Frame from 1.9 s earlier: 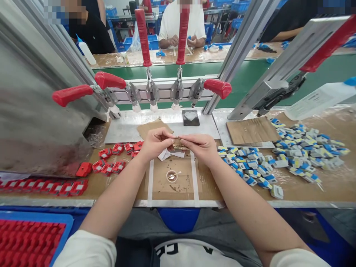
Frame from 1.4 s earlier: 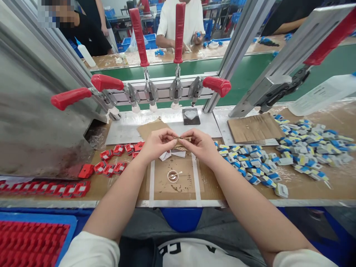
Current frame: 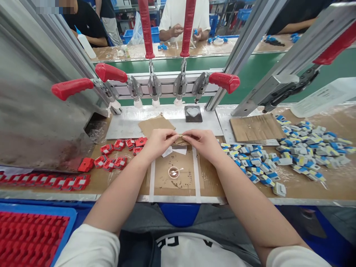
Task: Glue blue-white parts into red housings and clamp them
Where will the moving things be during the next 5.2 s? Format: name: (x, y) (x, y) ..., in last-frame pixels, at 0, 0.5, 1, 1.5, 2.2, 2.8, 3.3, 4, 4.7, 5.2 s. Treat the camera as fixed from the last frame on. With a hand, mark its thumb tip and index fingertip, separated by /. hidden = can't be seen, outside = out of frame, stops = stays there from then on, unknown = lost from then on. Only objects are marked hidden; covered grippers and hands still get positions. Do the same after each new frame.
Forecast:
left hand: (180, 135)/(179, 140) (178, 137)/(178, 139) (166, 137)/(175, 134) (174, 138)/(176, 139) (177, 145)/(177, 139) (179, 142)/(181, 139) (178, 136)/(178, 135) (181, 137)/(181, 132) (177, 148)/(177, 136) (178, 145)/(177, 136)
right hand: (183, 137)/(180, 137) (182, 137)/(179, 138) (181, 138)/(179, 139) (181, 139)/(180, 140) (185, 139)/(184, 140) (185, 138)/(185, 140) (184, 136)/(178, 135) (183, 136)/(181, 129) (181, 140)/(179, 138) (181, 139)/(180, 137)

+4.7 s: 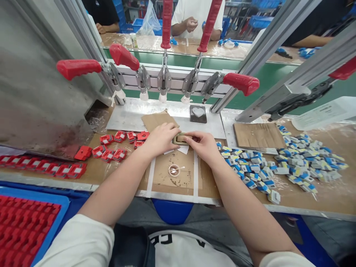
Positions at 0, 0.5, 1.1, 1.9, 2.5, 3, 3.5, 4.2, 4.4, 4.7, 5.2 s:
pale yellow-tan molded block: (181, 139) (181, 136) (185, 130) (189, 127) (189, 130) (187, 128) (187, 130) (183, 132) stops
left hand: (178, 146)/(180, 134) (180, 144)/(180, 134) (188, 137)/(187, 122) (189, 131)/(189, 122) (187, 134)/(190, 124) (187, 132)/(188, 122) (188, 135)/(186, 130) (184, 137)/(183, 133) stops
right hand: (184, 138)/(182, 136) (185, 137)/(184, 136) (190, 133)/(188, 133) (190, 131)/(198, 119) (190, 133)/(192, 131) (193, 131)/(188, 128) (190, 133)/(188, 134) (186, 139)/(188, 137) (186, 138)/(188, 134) (189, 134)/(186, 135) (187, 135)/(190, 138)

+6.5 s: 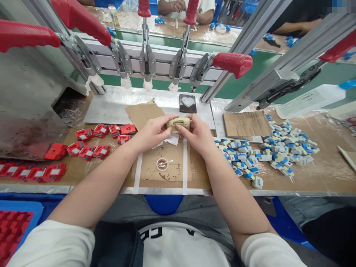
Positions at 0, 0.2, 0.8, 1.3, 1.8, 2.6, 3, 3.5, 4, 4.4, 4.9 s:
pale yellow-tan molded block: (179, 123) (179, 123) (175, 123) (174, 125) (169, 126) (165, 126) (170, 125) (172, 123) (177, 138) (176, 128) (173, 122)
left hand: (171, 130)/(178, 118) (170, 131)/(180, 120) (170, 130)/(176, 120) (169, 130)/(175, 121) (173, 130)/(172, 124) (170, 132)/(169, 125) (169, 130)/(171, 125) (173, 126)/(172, 122) (162, 144)/(166, 147) (171, 133)/(165, 127) (173, 125)/(167, 120)
right hand: (176, 127)/(181, 123) (176, 127)/(181, 124) (176, 130)/(177, 120) (179, 123)/(175, 120) (173, 131)/(173, 120) (173, 133)/(175, 127) (171, 131)/(173, 119) (174, 131)/(174, 119) (186, 144)/(181, 148) (181, 134)/(180, 124) (177, 125)/(176, 120)

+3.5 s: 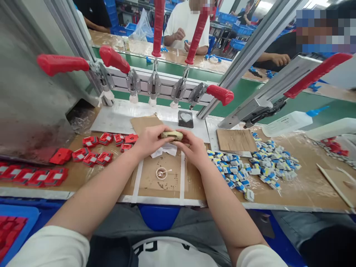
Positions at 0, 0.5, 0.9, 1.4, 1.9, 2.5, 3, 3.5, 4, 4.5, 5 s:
pale yellow-tan molded block: (172, 135) (179, 148) (177, 140) (174, 134) (173, 135) stops
left hand: (173, 138)/(173, 134) (164, 153)/(168, 156) (172, 144)/(167, 138) (174, 137)/(169, 132) (174, 140)/(166, 133) (173, 142)/(168, 135) (175, 139)/(169, 134) (178, 139)/(171, 133) (172, 140)/(167, 135) (167, 141)/(167, 137) (168, 141)/(169, 137)
right hand: (174, 143)/(174, 132) (185, 154)/(182, 157) (181, 145)/(180, 137) (177, 137)/(176, 133) (173, 140)/(173, 133) (170, 142)/(172, 135) (172, 139)/(173, 133) (171, 139)/(172, 131) (171, 141)/(171, 133) (173, 142)/(172, 134) (174, 142)/(173, 133)

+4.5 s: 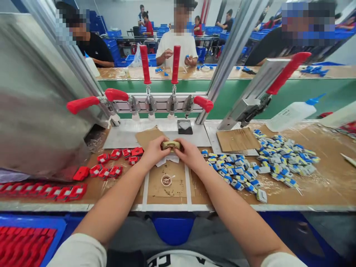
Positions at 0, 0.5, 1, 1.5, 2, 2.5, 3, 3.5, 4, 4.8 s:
pale yellow-tan molded block: (171, 145) (171, 145) (176, 158) (176, 157) (176, 156) (172, 143) (184, 170) (183, 170) (183, 170) (180, 169)
left hand: (169, 149)/(169, 146) (169, 149)/(169, 145) (169, 168)/(169, 169) (168, 166)/(166, 171) (166, 162)/(166, 169) (173, 148)/(171, 140) (171, 160)/(171, 155) (163, 144)/(160, 141) (157, 146)/(161, 143) (172, 145)/(174, 143)
right hand: (175, 149)/(173, 143) (175, 149)/(173, 141) (188, 164)/(183, 165) (183, 161)/(177, 156) (184, 159)/(178, 154) (175, 146)/(176, 139) (188, 169)/(188, 162) (191, 169)/(188, 162) (183, 146)/(180, 142) (178, 173)/(181, 164)

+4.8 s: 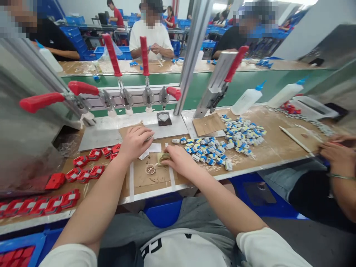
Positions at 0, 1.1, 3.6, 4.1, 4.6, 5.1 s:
pale yellow-tan molded block: (164, 158) (208, 125) (213, 122) stops
left hand: (153, 137)/(155, 135) (206, 141)/(205, 136) (210, 120)/(207, 119) (211, 122)/(207, 119) (209, 130)/(205, 126) (208, 125)/(206, 121)
right hand: (162, 162)/(164, 154) (209, 130)/(204, 122) unknown

